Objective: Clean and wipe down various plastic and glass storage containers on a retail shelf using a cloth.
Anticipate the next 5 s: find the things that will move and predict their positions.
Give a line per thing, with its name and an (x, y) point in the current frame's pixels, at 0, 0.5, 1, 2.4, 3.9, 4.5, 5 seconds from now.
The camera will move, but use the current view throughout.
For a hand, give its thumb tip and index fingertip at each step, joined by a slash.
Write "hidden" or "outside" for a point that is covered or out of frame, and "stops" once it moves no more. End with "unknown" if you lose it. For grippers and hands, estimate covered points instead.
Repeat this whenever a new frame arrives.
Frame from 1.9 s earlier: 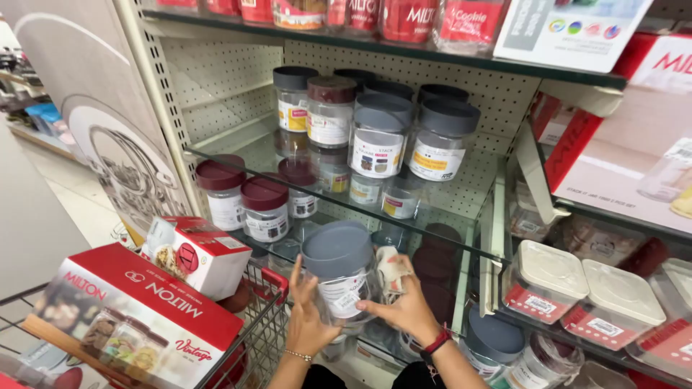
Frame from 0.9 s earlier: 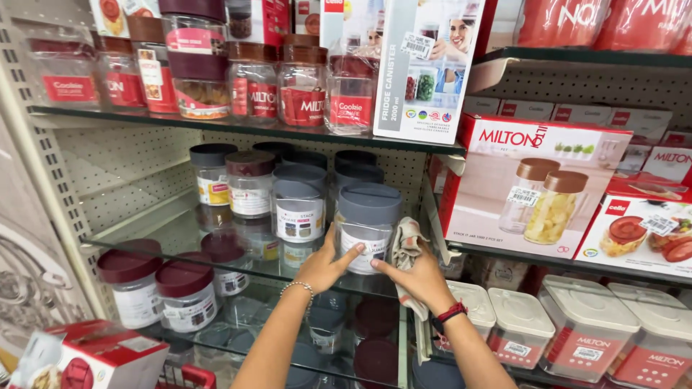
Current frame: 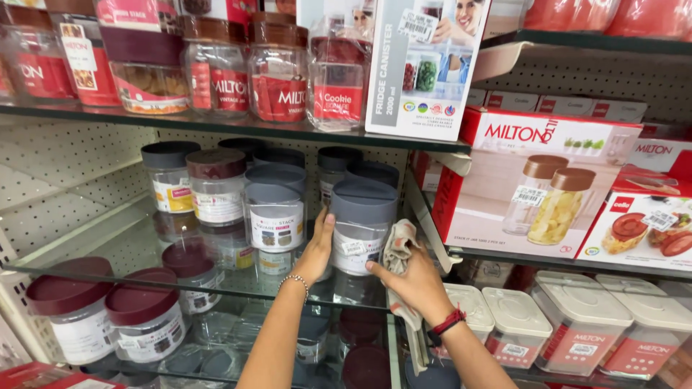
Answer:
clear jar with grey lid and white label: (360, 228) (367, 222) (350, 212) (328, 205) stops
beige wiping cloth: (401, 251) (391, 251) (373, 238) (285, 299) (281, 360) (277, 346) (275, 347)
clear jar with maroon lid: (147, 314) (147, 314) (147, 314) (147, 314) (272, 341) (289, 366) (291, 372)
clear jar with grey lid and yellow label: (374, 178) (392, 185) (383, 193) stops
left hand: (328, 216)/(325, 208) (331, 222)/(329, 222) (339, 243)/(312, 211) (243, 334)/(216, 301) (304, 369)/(263, 357) outside/(254, 325) (305, 388)/(277, 325)
right hand: (371, 268)/(392, 242) (367, 271)/(406, 242) (358, 248)/(384, 223) (306, 316)/(288, 283) (301, 362)/(274, 353) (280, 365)/(270, 318) (288, 370)/(271, 362)

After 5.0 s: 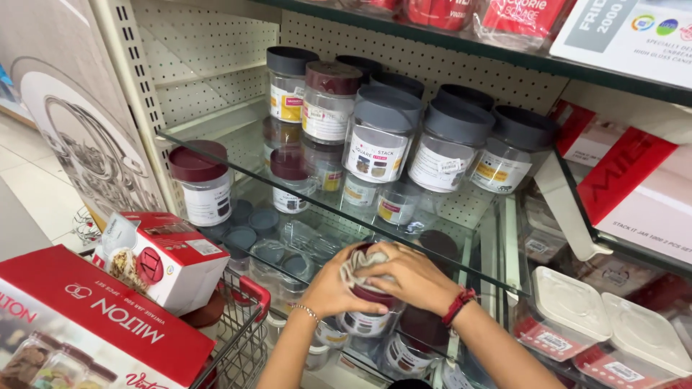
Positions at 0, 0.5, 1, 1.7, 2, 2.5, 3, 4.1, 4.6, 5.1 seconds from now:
beige wiping cloth: (362, 267) (389, 247) (446, 340) (391, 246) (401, 256) (385, 272) (401, 251) (378, 247) (355, 241) (350, 228)
clear jar with maroon lid: (368, 294) (374, 283) (383, 281) (388, 283) (389, 281) (389, 283) (386, 282) (368, 274) (350, 281) (360, 275)
left hand: (382, 312)/(364, 249) (390, 305)/(365, 242) (395, 307)/(374, 243) (399, 306)/(373, 241) (401, 307)/(375, 243) (402, 307)/(375, 244) (400, 306)/(371, 244) (348, 260)/(326, 260) (329, 240)/(339, 233) (331, 238)/(333, 231)
right hand: (370, 291)/(355, 278) (377, 264)/(389, 261) (383, 281)/(402, 281) (387, 254)/(391, 253) (404, 273)/(407, 271) (393, 291)/(379, 285) (394, 265)/(402, 269) (376, 267)/(379, 253) (356, 262)/(356, 251) (355, 236)/(356, 231)

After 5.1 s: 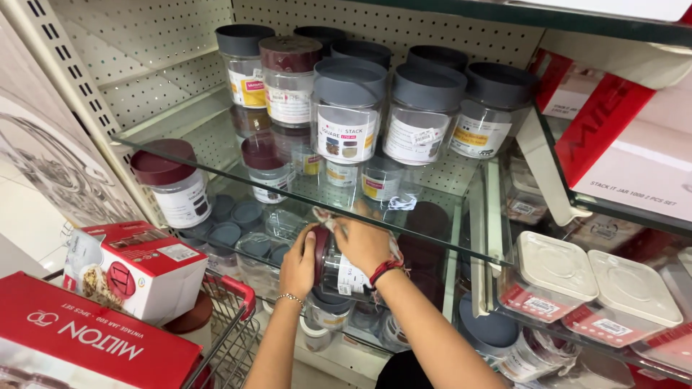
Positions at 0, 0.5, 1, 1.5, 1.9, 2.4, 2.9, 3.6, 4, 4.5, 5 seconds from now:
beige wiping cloth: (328, 220) (348, 230) (372, 242) (356, 236) (352, 238) (364, 232) (401, 223) (383, 239) (377, 238) (399, 216) (387, 235)
clear jar with maroon lid: (344, 268) (350, 274) (367, 271) (367, 271) (370, 275) (374, 272) (385, 272) (372, 261) (388, 272) (387, 269) (377, 271)
left hand: (310, 232)/(313, 224) (327, 246)/(328, 227) (364, 278)/(340, 236) (382, 297)/(347, 243) (386, 299)/(344, 248) (388, 297)/(352, 245) (393, 302)/(359, 249) (396, 277)/(350, 246) (403, 303)/(367, 249) (400, 288)/(357, 249) (373, 304)/(374, 252)
right hand: (334, 228)/(335, 222) (348, 240)/(350, 230) (380, 255)/(380, 230) (363, 244)/(364, 230) (355, 246)/(357, 231) (379, 241)/(379, 220) (399, 238)/(400, 224) (391, 252)/(384, 235) (388, 256)/(381, 236) (402, 235)/(400, 215) (393, 243)/(395, 235)

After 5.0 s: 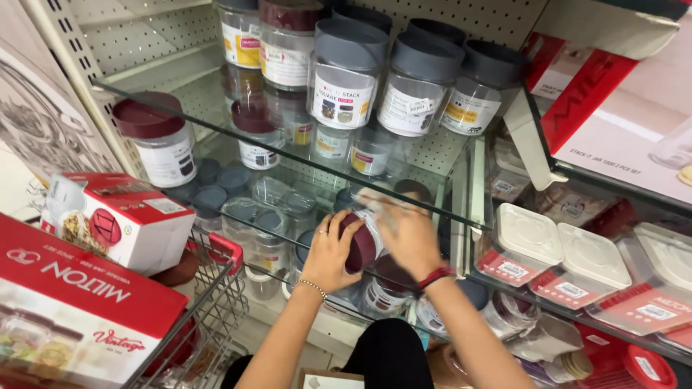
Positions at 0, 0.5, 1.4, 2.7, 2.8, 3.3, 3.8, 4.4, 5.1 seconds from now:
beige wiping cloth: (375, 205) (375, 187) (332, 202) (275, 88) (267, 92) (184, 149) (183, 140) (357, 228) (368, 262)
clear jar with maroon lid: (364, 238) (368, 231) (256, 209) (254, 66) stops
clear jar with maroon lid: (158, 139) (158, 139) (158, 139) (158, 139) (158, 139) (158, 139) (173, 119) (316, 230) (343, 252)
left hand: (357, 270)/(362, 219) (366, 267)/(363, 220) (271, 226)/(179, 183) (228, 132)/(178, 100) (208, 143)/(158, 115) (192, 166)/(158, 149) (183, 169)/(151, 136) (328, 244)/(302, 175) (356, 275)/(322, 198)
right hand: (381, 212)/(382, 206) (378, 193)/(378, 187) (319, 197)/(316, 183) (261, 116)/(284, 78) (260, 123)/(274, 79) (204, 170)/(185, 115) (190, 142)/(188, 126) (353, 225)/(350, 213) (370, 253)/(368, 229)

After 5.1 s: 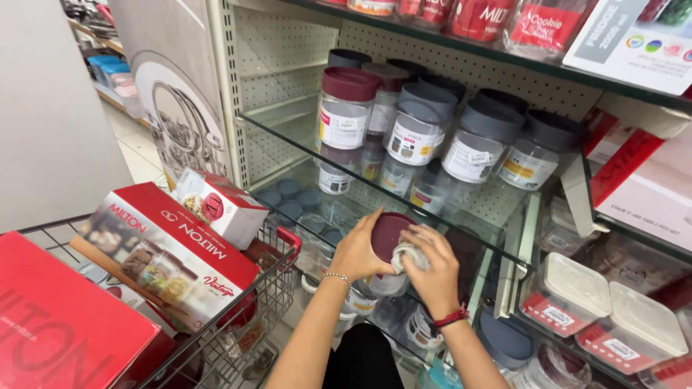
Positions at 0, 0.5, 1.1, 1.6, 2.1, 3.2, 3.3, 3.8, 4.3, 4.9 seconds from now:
beige wiping cloth: (409, 256) (408, 243) (377, 236) (386, 209) (392, 196) (392, 208) (396, 207) (414, 212) (379, 213) (388, 217)
clear jar with maroon lid: (389, 251) (392, 252) (386, 249) (385, 224) (387, 221) (383, 226) (385, 226) (381, 224) (352, 223) (358, 227)
left hand: (398, 270)/(378, 205) (403, 265)/(381, 206) (394, 267)/(369, 204) (400, 247)/(364, 203) (400, 250)/(368, 203) (395, 255)/(359, 209) (394, 256)/(359, 211) (391, 252)/(354, 211) (346, 239)/(337, 231) (336, 230)/(336, 222)
right hand: (411, 250)/(412, 228) (405, 242)/(402, 222) (377, 248)/(372, 206) (378, 216)/(379, 201) (386, 199)/(393, 188) (386, 208)/(396, 194) (390, 206)/(398, 191) (419, 197)/(422, 187) (371, 224)/(371, 213) (379, 222)/(378, 208)

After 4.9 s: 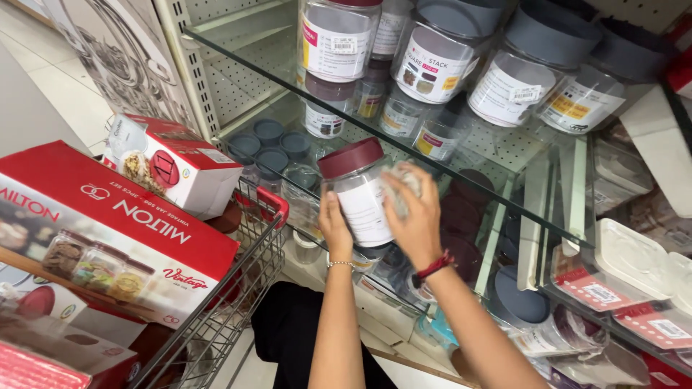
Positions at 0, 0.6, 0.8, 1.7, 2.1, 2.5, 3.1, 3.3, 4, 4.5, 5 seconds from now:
beige wiping cloth: (399, 186) (371, 164) (373, 170) (371, 170) (424, 189) (373, 176) (373, 195) (372, 175) (391, 194) (395, 167) (417, 169)
clear jar with maroon lid: (360, 194) (365, 187) (367, 188) (370, 196) (387, 203) (379, 194) (368, 197) (371, 197) (371, 197) (377, 199) (392, 198)
left hand: (331, 194)/(330, 181) (382, 207)/(341, 178) (407, 222)/(339, 177) (397, 225)/(342, 177) (403, 234)/(351, 177) (405, 236)/(341, 195) (397, 236)/(342, 175) (396, 234)/(346, 177) (397, 235)/(349, 177) (398, 235)/(352, 177) (410, 239)/(357, 181)
right hand: (388, 192)/(386, 174) (368, 168)/(369, 149) (369, 173)/(370, 155) (365, 176)/(366, 162) (421, 174)/(412, 182) (371, 172)/(376, 156) (373, 212)/(363, 189) (370, 187)/(370, 165) (379, 209)/(378, 192) (392, 171)/(390, 157) (423, 171)/(424, 158)

